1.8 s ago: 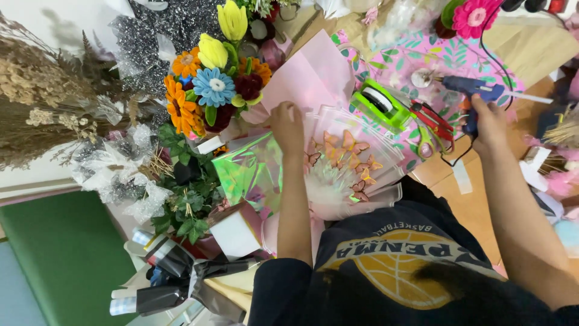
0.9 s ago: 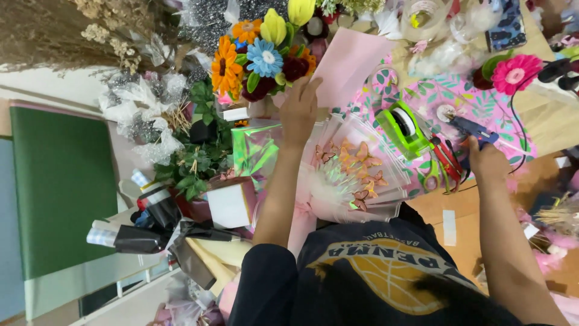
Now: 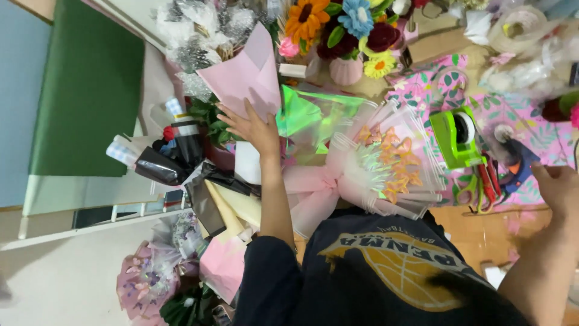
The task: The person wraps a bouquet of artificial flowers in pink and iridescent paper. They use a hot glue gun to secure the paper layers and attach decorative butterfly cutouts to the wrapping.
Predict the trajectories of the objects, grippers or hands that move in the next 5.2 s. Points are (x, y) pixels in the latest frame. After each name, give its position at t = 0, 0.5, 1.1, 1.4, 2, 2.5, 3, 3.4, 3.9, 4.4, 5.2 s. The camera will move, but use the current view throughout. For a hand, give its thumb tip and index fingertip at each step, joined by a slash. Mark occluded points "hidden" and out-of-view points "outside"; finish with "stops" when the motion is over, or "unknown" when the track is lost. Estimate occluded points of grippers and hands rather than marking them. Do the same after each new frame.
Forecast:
pink wrapped butterfly bouquet: (360, 172) (366, 171) (365, 168) (359, 165) (361, 163) (366, 165) (364, 163) (357, 164) (359, 163) (361, 157) (377, 139)
left hand: (269, 116)/(246, 99) (339, 153)/(336, 143) (387, 98)/(396, 93) (385, 100)/(391, 93) (375, 85)/(378, 81) (403, 131)/(411, 126) (406, 182)/(407, 175) (349, 208)/(332, 177) (344, 197)/(337, 162) (364, 221)/(338, 171) (369, 186)/(329, 173)
right hand: (533, 161)/(543, 169) (529, 185)/(529, 201) (463, 201)/(459, 202) (437, 200)/(438, 207) (457, 201)/(454, 201) (463, 208)/(465, 202) (454, 201)/(454, 203) (441, 202)/(443, 201) (457, 212)/(453, 212) (464, 213)/(485, 182) (569, 191)/(575, 186)

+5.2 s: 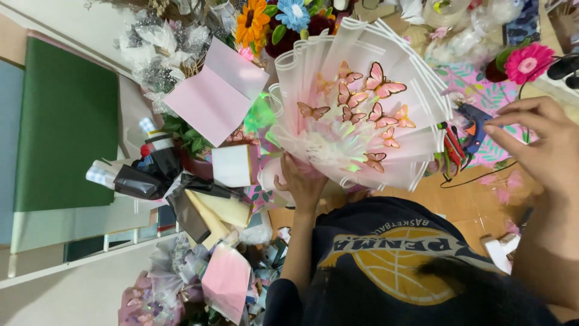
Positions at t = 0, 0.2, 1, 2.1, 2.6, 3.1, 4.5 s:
blue hot glue gun: (476, 120) (476, 120) (476, 120) (476, 120) (476, 120) (478, 126) (350, 75)
pink wrapped butterfly bouquet: (342, 127) (351, 111) (345, 123) (342, 127) (329, 133) (324, 140) (320, 129)
left hand: (330, 165)/(288, 157) (342, 167)/(305, 149) (322, 173)/(299, 136) (321, 170)/(307, 158) (319, 180)/(294, 161) (317, 104)/(323, 88) (306, 88)/(306, 86)
right hand: (487, 126)/(490, 122) outside/(572, 92) (472, 67)/(484, 68) (332, 176)/(341, 160) (470, 143)/(473, 138) (470, 140)/(469, 141) (345, 80)/(356, 94)

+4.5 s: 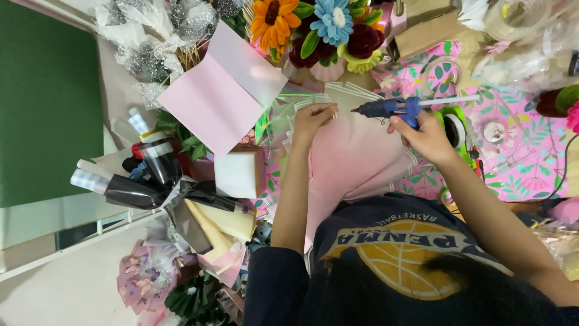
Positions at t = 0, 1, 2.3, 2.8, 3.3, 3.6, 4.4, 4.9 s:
blue hot glue gun: (395, 110) (381, 113) (517, 99) (516, 113) (472, 132) (444, 145) (490, 125) (531, 127)
pink wrapped butterfly bouquet: (346, 158) (344, 161) (346, 154) (333, 160) (335, 158) (333, 157) (336, 157) (352, 157)
left hand: (335, 108)/(335, 103) (340, 111)/(338, 98) (357, 80)/(351, 66) (380, 133)/(371, 123) (381, 135)/(387, 136) (380, 136)/(386, 137) (387, 132)/(377, 100) (388, 121)/(396, 104)
right hand: (389, 118)/(399, 137) (377, 122)/(387, 132) (507, 108)/(510, 145) (504, 121)/(495, 154) (462, 141)/(456, 156) (437, 153)/(448, 170) (480, 130)/(469, 148) (516, 132)/(497, 157)

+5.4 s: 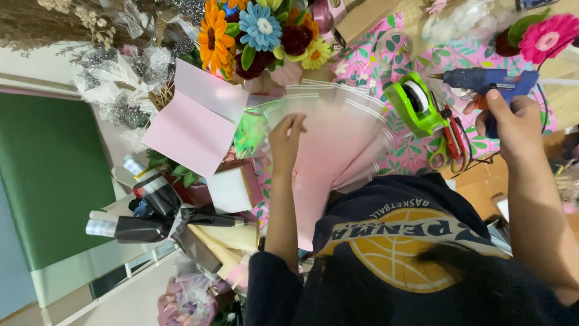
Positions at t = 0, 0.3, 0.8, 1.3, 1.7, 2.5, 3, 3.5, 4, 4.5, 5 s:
blue hot glue gun: (490, 82) (510, 98) (492, 100) (478, 108) (491, 118) (491, 118) (491, 118) (491, 118) (491, 118) (483, 103) (500, 115)
pink wrapped butterfly bouquet: (322, 152) (321, 154) (325, 157) (325, 160) (332, 169) (372, 162) (366, 154) (342, 156) (342, 166) (330, 158) (333, 154)
left hand: (302, 118)/(306, 121) (308, 188)/(285, 175) (334, 200)/(295, 180) (333, 195)/(296, 182) (341, 212)/(298, 200) (365, 235)/(338, 182) (353, 203)/(336, 180) (339, 210)/(313, 188) (347, 193)/(337, 183) (384, 143)/(381, 134) (386, 142)/(385, 138)
right hand: (488, 87)/(473, 113) (491, 108)/(514, 116) (486, 104)/(486, 102) (475, 116)/(478, 131) (472, 166)/(483, 168) (391, 221)/(381, 189) (384, 214)/(379, 176) (346, 213)/(344, 186) (468, 151)/(466, 155) (475, 116)/(481, 118) (497, 122)/(486, 121)

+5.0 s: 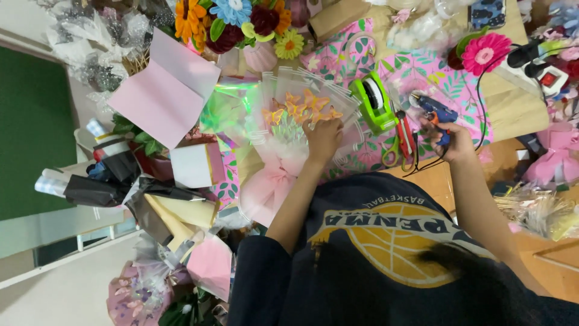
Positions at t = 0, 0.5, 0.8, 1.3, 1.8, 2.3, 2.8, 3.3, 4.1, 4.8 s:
blue hot glue gun: (437, 111) (437, 114) (411, 115) (392, 112) (391, 110) (396, 107) (398, 107) (399, 109) (393, 111) (382, 113)
right hand: (437, 121)/(429, 120) (432, 129)/(439, 131) (408, 131)/(415, 132) (394, 122)/(402, 128) (393, 120)/(401, 127) (394, 118)/(403, 126) (395, 119)/(404, 126) (400, 121)/(409, 129) (393, 123)/(403, 127) (380, 127)/(393, 124)

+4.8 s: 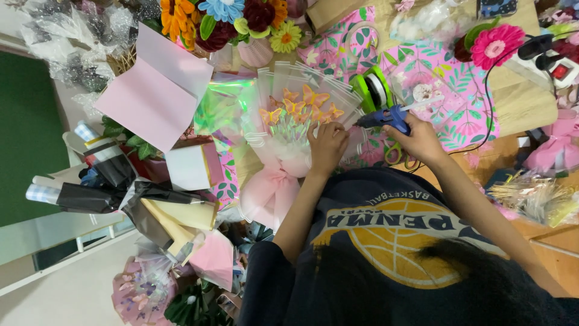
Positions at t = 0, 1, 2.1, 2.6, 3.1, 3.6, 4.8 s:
blue hot glue gun: (385, 119) (387, 117) (396, 113) (436, 102) (438, 103) (450, 103) (443, 111)
left hand: (347, 136)/(346, 136) (347, 136)/(346, 137) (347, 137)/(346, 137) (343, 135)/(345, 135) (342, 132)/(342, 120) (354, 128)/(351, 127) (352, 130)/(345, 130)
right hand: (382, 130)/(395, 127) (381, 130)/(394, 127) (394, 127)/(408, 126) (435, 112)/(438, 119) (437, 113)/(440, 121) (450, 111)/(452, 126) (364, 129)/(360, 123)

